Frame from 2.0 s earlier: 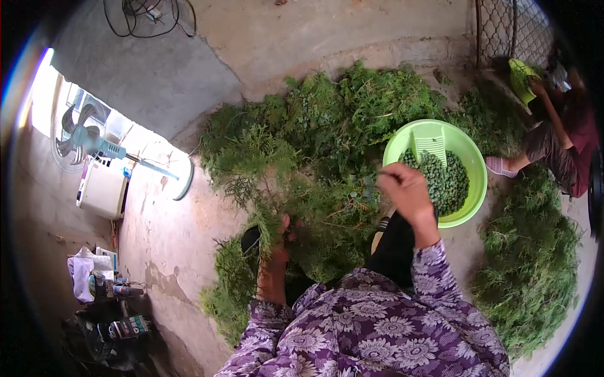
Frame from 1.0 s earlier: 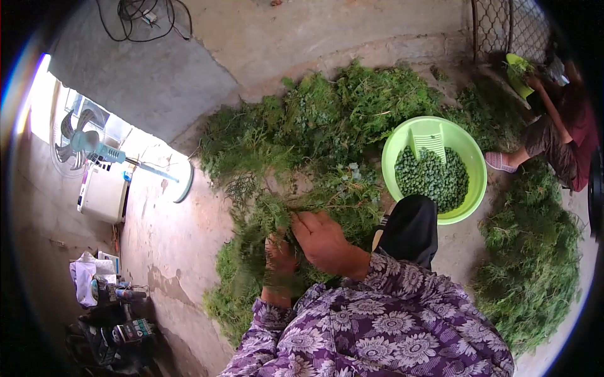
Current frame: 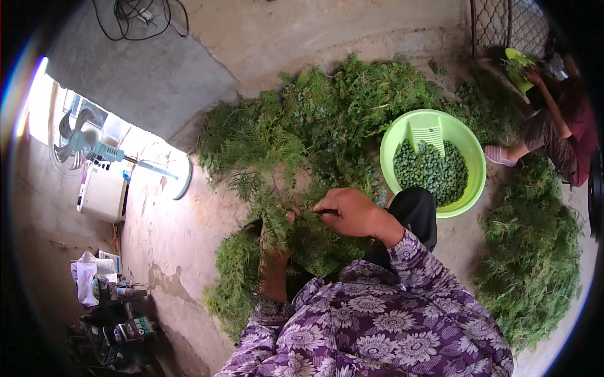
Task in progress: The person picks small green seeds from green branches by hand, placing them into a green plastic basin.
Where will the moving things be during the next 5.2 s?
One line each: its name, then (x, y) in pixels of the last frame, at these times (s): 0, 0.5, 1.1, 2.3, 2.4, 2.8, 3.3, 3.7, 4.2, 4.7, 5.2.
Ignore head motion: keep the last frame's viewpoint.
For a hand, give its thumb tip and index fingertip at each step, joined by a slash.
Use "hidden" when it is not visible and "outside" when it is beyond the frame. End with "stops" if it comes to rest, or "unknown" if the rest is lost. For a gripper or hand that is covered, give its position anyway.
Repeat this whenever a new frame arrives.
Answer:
green cypress branch with seeds: (281, 209) (281, 209) (280, 211) (284, 209) (291, 209) (278, 211) (285, 206) (292, 211) (289, 211) (291, 210) (301, 209)
left hand: (279, 220)/(285, 208) (279, 214)/(285, 206) (283, 214)/(287, 207) (300, 224)/(297, 218) (292, 225)/(289, 216) (285, 221)/(283, 212) (270, 219)/(280, 208) (280, 213)/(289, 215) (282, 217)/(289, 218) (272, 218)/(281, 214) (288, 219)/(293, 214)
right hand: (326, 218)/(321, 209) (326, 216)/(322, 204) (319, 227)/(314, 212) (331, 238)/(336, 230) (342, 231)/(351, 223) (337, 224)/(330, 220) (316, 221)/(316, 208) (320, 219)/(323, 214) (317, 223)/(319, 217) (319, 216)/(322, 215) (318, 217)/(321, 212)

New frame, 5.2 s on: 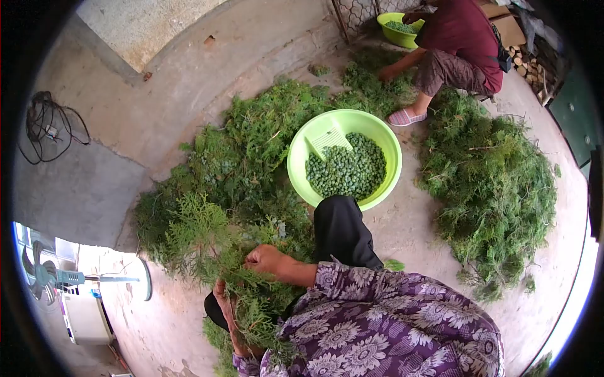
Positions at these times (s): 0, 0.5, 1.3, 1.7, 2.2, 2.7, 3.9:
green cypress branch with seeds: (231, 269) (230, 283) (226, 278) (204, 283) (204, 283) (212, 282) (203, 285)
left hand: (227, 281)/(229, 275) (237, 288)/(231, 278) (240, 282)/(231, 273) (202, 291)/(204, 286) (200, 293)/(203, 284) (218, 299)/(218, 285) (187, 287)/(196, 287)
right hand: (246, 270)/(248, 264) (243, 276)/(251, 278) (233, 292)/(231, 287) (310, 161)/(309, 150) (298, 188)/(298, 188) (214, 234)/(207, 228) (297, 157)/(298, 140)

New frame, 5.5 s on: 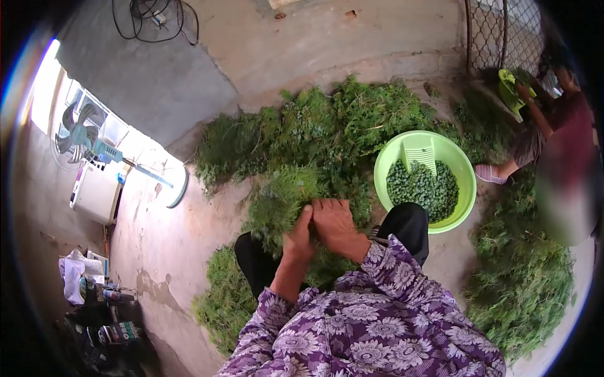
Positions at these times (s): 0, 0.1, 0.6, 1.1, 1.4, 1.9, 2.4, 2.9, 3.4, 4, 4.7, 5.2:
green cypress branch with seeds: (293, 212) (296, 213) (288, 215) (283, 214) (281, 209) (286, 189) (277, 171) (286, 162) (278, 163) (283, 167) (277, 165) (276, 162)
left hand: (314, 217)/(311, 206) (301, 208)/(302, 202) (282, 207)/(286, 200) (270, 212)/(281, 199) (272, 206)/(283, 196) (278, 185)/(290, 179) (272, 161)/(279, 160) (282, 147)/(287, 148) (270, 153)/(281, 155) (271, 154)/(284, 157) (273, 152)/(277, 156) (273, 146)/(280, 155)
right hand: (318, 222)/(316, 203) (317, 229)/(315, 208) (314, 206)/(309, 196) (308, 206)/(305, 190) (299, 200)/(296, 183) (300, 195)/(298, 187) (315, 149)/(313, 151) (301, 151)/(304, 151) (292, 161)/(294, 154) (290, 163)/(291, 162) (309, 153)/(306, 158) (289, 163)/(290, 160)

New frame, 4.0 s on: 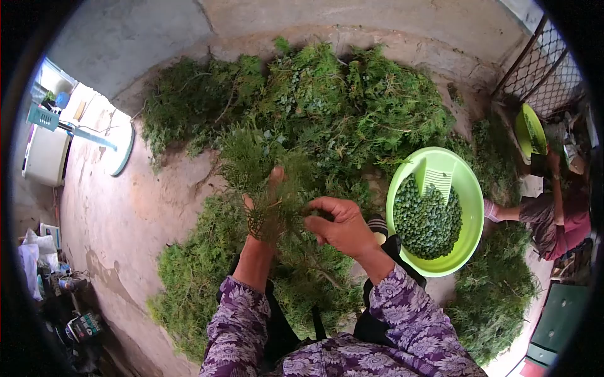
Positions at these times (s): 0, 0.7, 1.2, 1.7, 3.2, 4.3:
green cypress branch with seeds: (281, 200) (274, 200) (275, 199) (273, 199) (303, 196) (304, 195)
left hand: (262, 174)/(282, 173) (268, 175)/(273, 179) (272, 168)/(279, 179) (269, 166)/(278, 187) (296, 193)/(300, 188) (290, 184)/(293, 204)
right hand: (308, 217)/(306, 212) (349, 211)/(341, 216) (308, 224)/(307, 210) (297, 232)/(301, 226) (347, 177)/(350, 184) (337, 186)/(334, 181)

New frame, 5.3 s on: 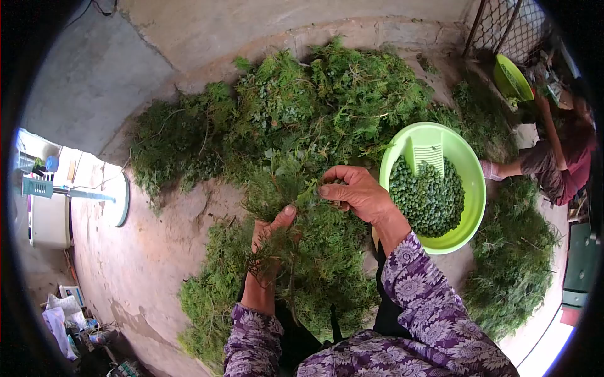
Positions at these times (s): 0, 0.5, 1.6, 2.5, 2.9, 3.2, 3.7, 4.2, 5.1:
left hand: (268, 207)/(287, 207) (270, 214)/(285, 210) (294, 214)/(294, 213) (275, 210)/(282, 208) (288, 213)/(281, 209) (287, 208)/(287, 206) (303, 211)/(298, 199) (268, 213)/(298, 210) (274, 208)/(287, 206)
right hand: (321, 187)/(322, 185) (350, 158)/(348, 168) (346, 163)/(343, 164) (341, 173)/(337, 170) (430, 159)/(434, 148) (337, 181)/(334, 173) (320, 202)/(320, 192) (324, 199)/(326, 197) (301, 203)/(304, 200)

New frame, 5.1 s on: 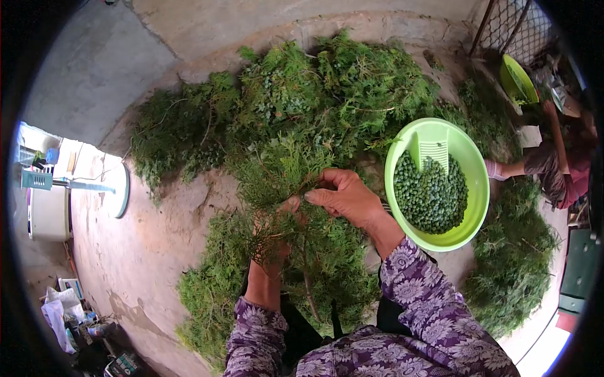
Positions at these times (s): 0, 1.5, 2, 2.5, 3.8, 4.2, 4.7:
left hand: (281, 200)/(293, 198) (285, 201)/(288, 208) (288, 204)/(291, 207) (275, 208)/(288, 202) (286, 199)/(290, 191) (273, 205)/(285, 198) (291, 205)/(285, 197)
right hand: (309, 195)/(312, 192) (310, 205)/(306, 184) (314, 209)/(310, 197) (393, 153)/(396, 149) (318, 181)/(324, 179) (316, 181)/(318, 185) (312, 186)/(308, 171)

